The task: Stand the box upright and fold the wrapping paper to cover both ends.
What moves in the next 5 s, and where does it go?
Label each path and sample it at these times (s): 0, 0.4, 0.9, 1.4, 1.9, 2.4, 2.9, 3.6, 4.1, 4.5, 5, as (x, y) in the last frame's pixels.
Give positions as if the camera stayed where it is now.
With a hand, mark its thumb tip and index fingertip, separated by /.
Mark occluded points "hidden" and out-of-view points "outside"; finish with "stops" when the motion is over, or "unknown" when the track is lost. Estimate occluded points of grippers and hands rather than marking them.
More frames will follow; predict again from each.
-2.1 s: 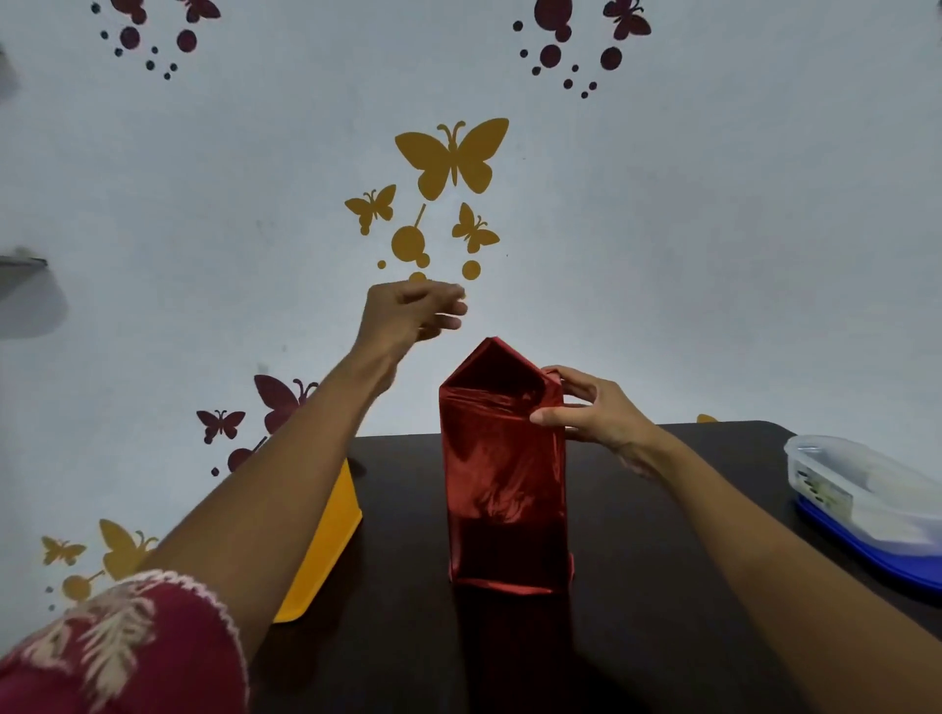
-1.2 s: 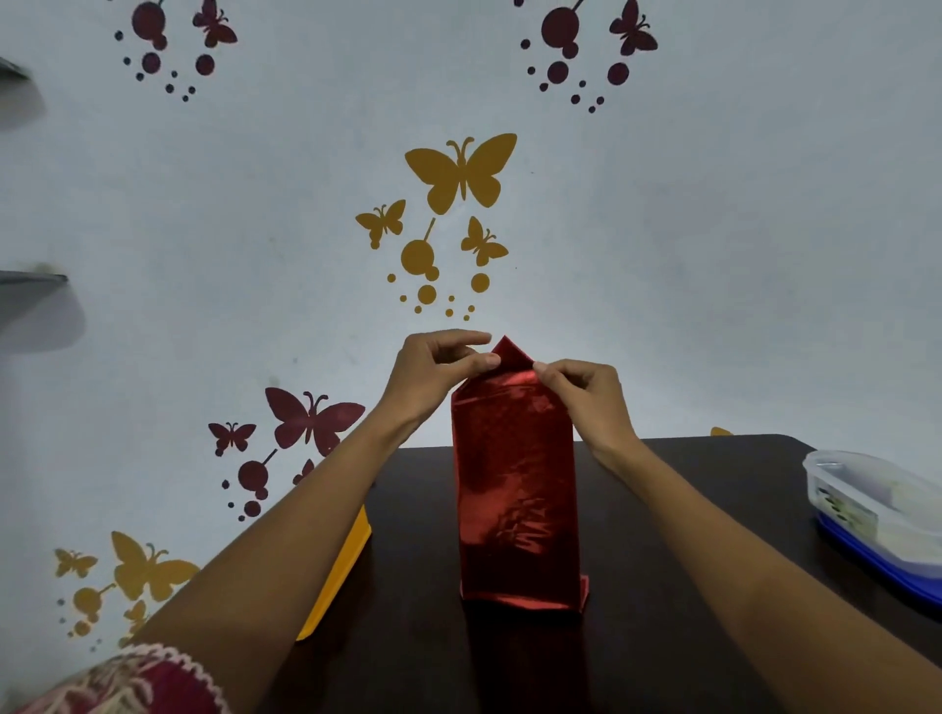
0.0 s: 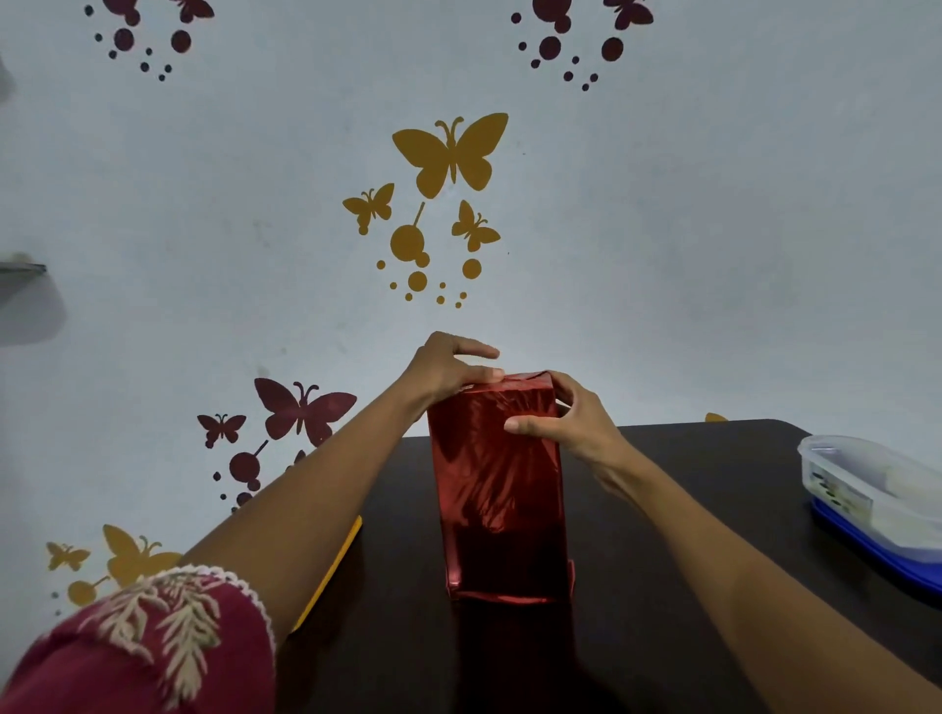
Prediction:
strip of clear tape: hidden hidden hidden hidden hidden hidden (253, 559) (371, 430) (488, 371) (493, 376) hidden
left hand: (503, 373)/(496, 352) (489, 380)/(469, 385) (355, 414)/(356, 421) (279, 528)/(253, 541) (269, 512)/(260, 514) (250, 528)/(253, 527) (264, 558)/(247, 574) (379, 436)/(393, 432) (504, 354)/(488, 366) (504, 377)/(486, 371) (502, 378)/(468, 344)
right hand: (503, 424)/(516, 380) (468, 369)/(502, 380) (476, 380)/(501, 383) (476, 378)/(494, 381) (473, 378)/(491, 380) (474, 377)/(496, 380) (470, 376)/(497, 382) (475, 380)/(491, 383) (486, 380)/(498, 381) (485, 369)/(498, 380) (501, 367)/(499, 377)

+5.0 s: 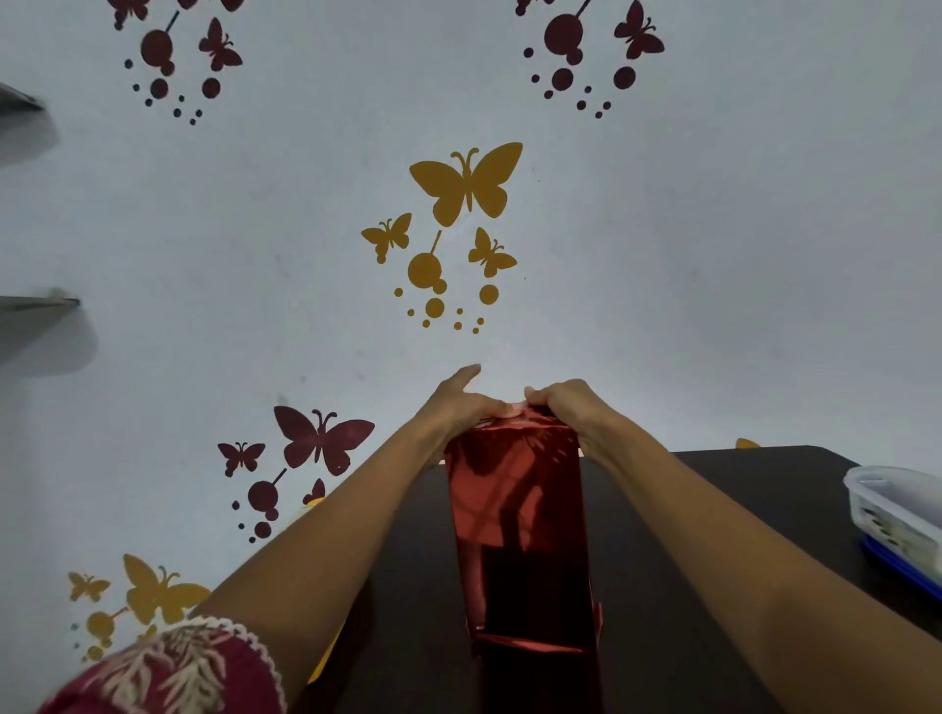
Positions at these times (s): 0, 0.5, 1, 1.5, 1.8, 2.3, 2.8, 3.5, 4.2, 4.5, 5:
box wrapped in red foil paper: (521, 530) (518, 529) (518, 534) (536, 417) (584, 480) (570, 508) (573, 511) (574, 513) (571, 527) stops
left hand: (525, 409)/(489, 374) (515, 394)/(494, 412) (538, 445)/(527, 413) (478, 474)/(510, 487) (481, 466)/(477, 474) (560, 298)/(549, 309) (571, 298)/(560, 319) (518, 403)/(529, 421) (525, 440)/(543, 415) (527, 440)/(535, 422) (532, 406)/(540, 393)
right hand: (523, 397)/(521, 407) (542, 404)/(537, 405) (537, 376)/(540, 394) (583, 413)/(625, 440) (587, 481)/(609, 450) (590, 533)/(586, 469) (590, 530)/(587, 467) (590, 526)/(587, 454) (614, 435)/(600, 406) (511, 352)/(515, 348) (525, 423)/(535, 355)

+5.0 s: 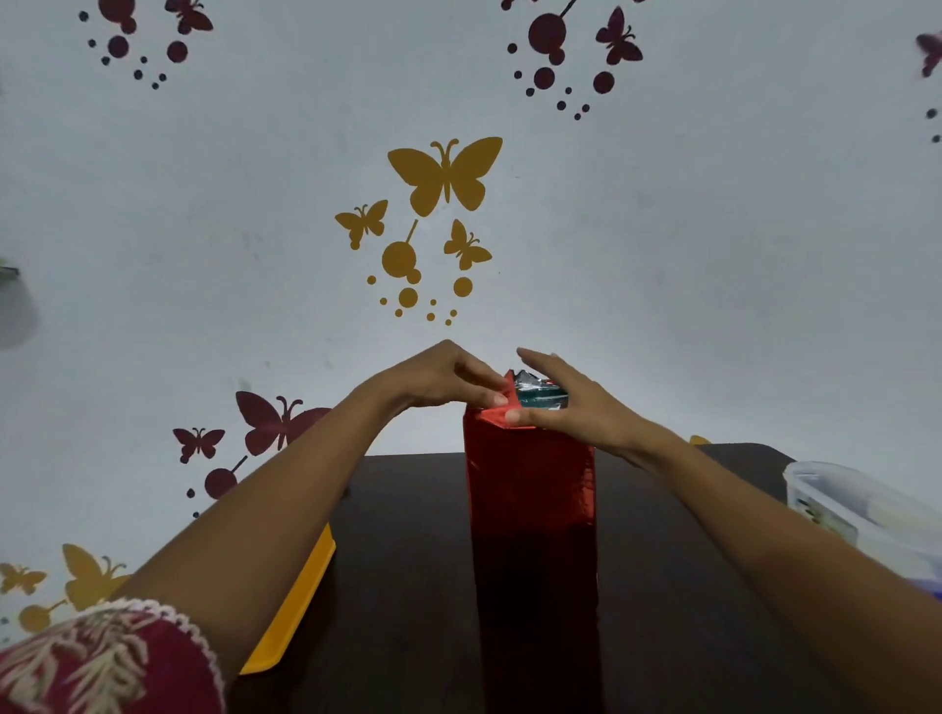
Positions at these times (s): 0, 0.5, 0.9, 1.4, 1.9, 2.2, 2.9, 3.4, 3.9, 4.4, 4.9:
strip of clear tape: hidden hidden hidden hidden hidden hidden hidden (254, 584) (240, 627) (437, 430) (503, 384)
left hand: (503, 396)/(511, 384) (510, 403)/(515, 394) (508, 403)/(512, 391) (478, 380)/(477, 372) (261, 546)/(226, 576) (258, 566)/(243, 567) (257, 556)/(254, 558) (246, 578)/(232, 582) (249, 623)/(238, 630) (436, 420)/(448, 422) (507, 376)/(513, 385)
right hand: (495, 412)/(508, 347) (509, 408)/(494, 387) (509, 411)/(500, 387) (514, 411)/(505, 391) (512, 410)/(505, 385) (517, 413)/(506, 385) (514, 412)/(501, 388) (534, 431)/(497, 390) (506, 415)/(501, 388) stops

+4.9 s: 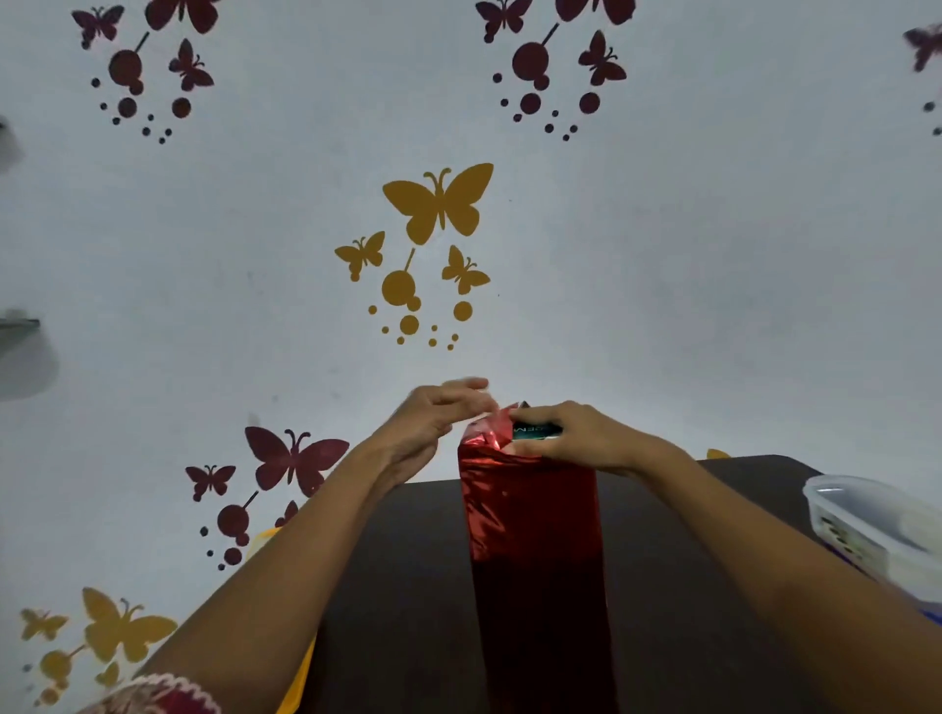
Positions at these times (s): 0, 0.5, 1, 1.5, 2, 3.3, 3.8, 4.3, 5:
strip of clear tape: (493, 414) (479, 398) (493, 388) (490, 384) (494, 379) (507, 413) (509, 425) (511, 430) hidden
left hand: (497, 405)/(504, 415) (487, 383)/(494, 399) (488, 372)/(505, 383) (487, 358)/(499, 376) (490, 355)/(497, 372) (522, 410)/(526, 422) (517, 425)/(520, 428) (519, 427)/(520, 419) (535, 404)/(518, 436)
right hand: (502, 443)/(498, 413) (504, 445)/(501, 413) (496, 391)/(484, 386) (488, 402)/(483, 391) (489, 442)/(487, 419) (491, 457)/(498, 426) (490, 454)/(492, 428) (489, 454)/(488, 423) (492, 456)/(514, 371)

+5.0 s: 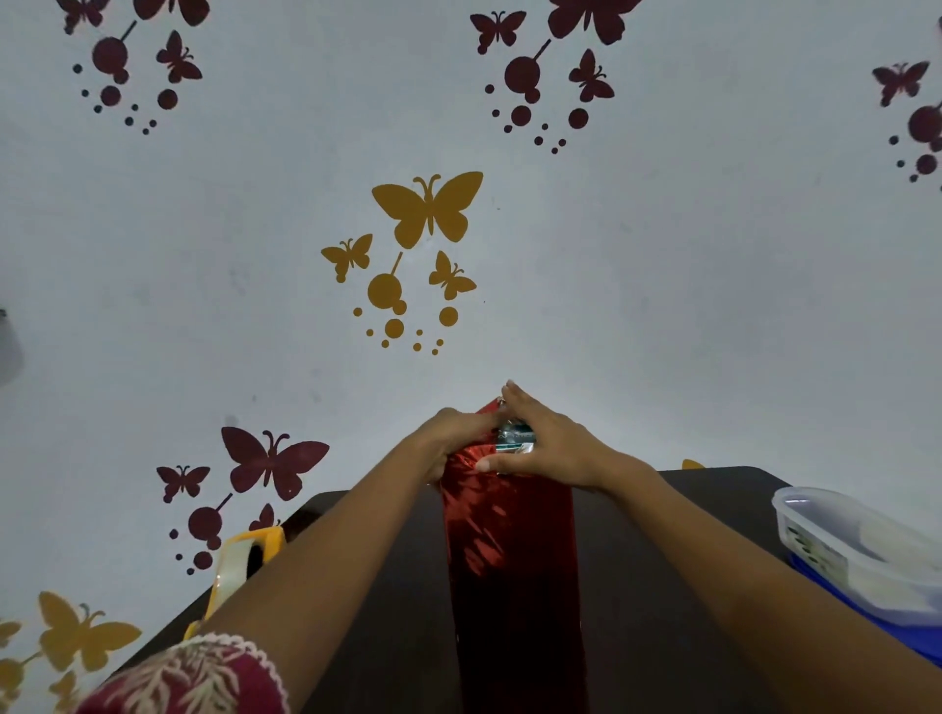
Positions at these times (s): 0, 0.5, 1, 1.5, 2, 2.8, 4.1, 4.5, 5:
box wrapped in red foil paper: (512, 559) (512, 551) (514, 549) (509, 520) (513, 531) (510, 553) stops
left hand: (517, 412)/(499, 443) (449, 376)/(468, 403) (470, 522)/(469, 471) (467, 528)/(464, 473) (469, 526)/(469, 473) (524, 399)/(494, 404) (526, 426)/(489, 436) (534, 427)/(504, 438) (316, 525)/(296, 542)
right hand: (473, 462)/(498, 379) (495, 393)/(478, 411) (572, 430)/(559, 406) (548, 417)/(541, 424) (494, 433)/(526, 373) (520, 432)/(525, 389) (507, 427)/(499, 428) (507, 448)/(501, 427) (511, 454)/(514, 419)

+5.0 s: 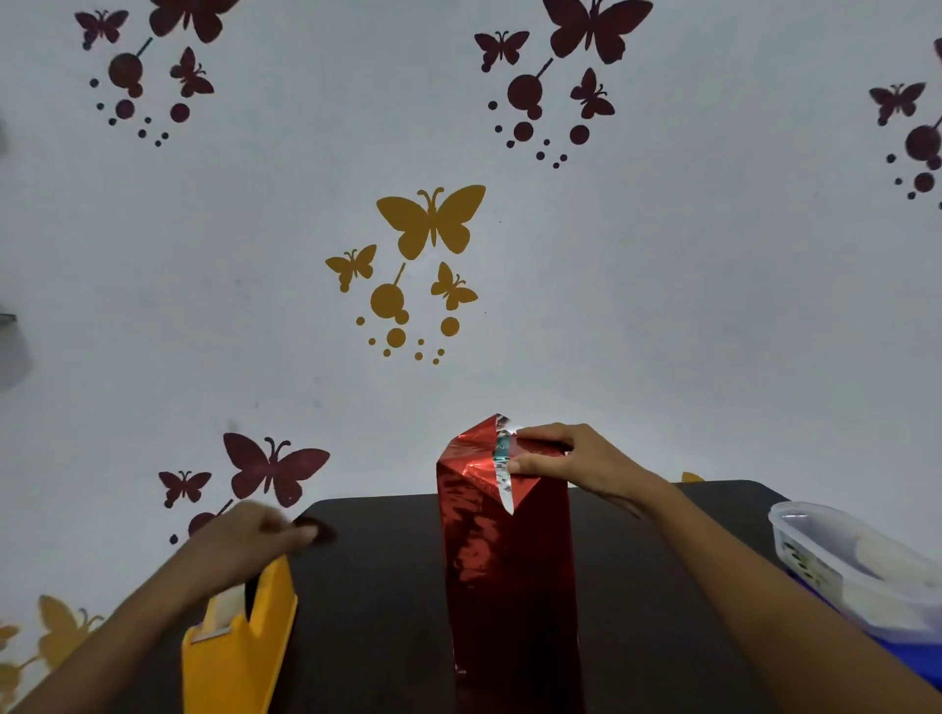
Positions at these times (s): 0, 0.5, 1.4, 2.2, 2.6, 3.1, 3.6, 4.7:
box wrapped in red foil paper: (509, 559) (516, 552) (504, 564) (510, 554) (503, 558) (503, 581) (508, 558) (505, 562)
strip of clear tape: hidden hidden hidden hidden (217, 638) (382, 521) (513, 438) (508, 430)
left hand: (315, 532)/(295, 548) (247, 598)/(210, 617) (235, 574)/(229, 573) (210, 625)/(214, 630) (217, 635)/(211, 651) (384, 510)/(397, 511) (529, 423)/(493, 419) (510, 419)/(447, 424)
right hand: (506, 465)/(510, 430) (515, 461)/(511, 432) (512, 480)/(498, 428) (510, 445)/(509, 419) (493, 463)/(496, 430) stops

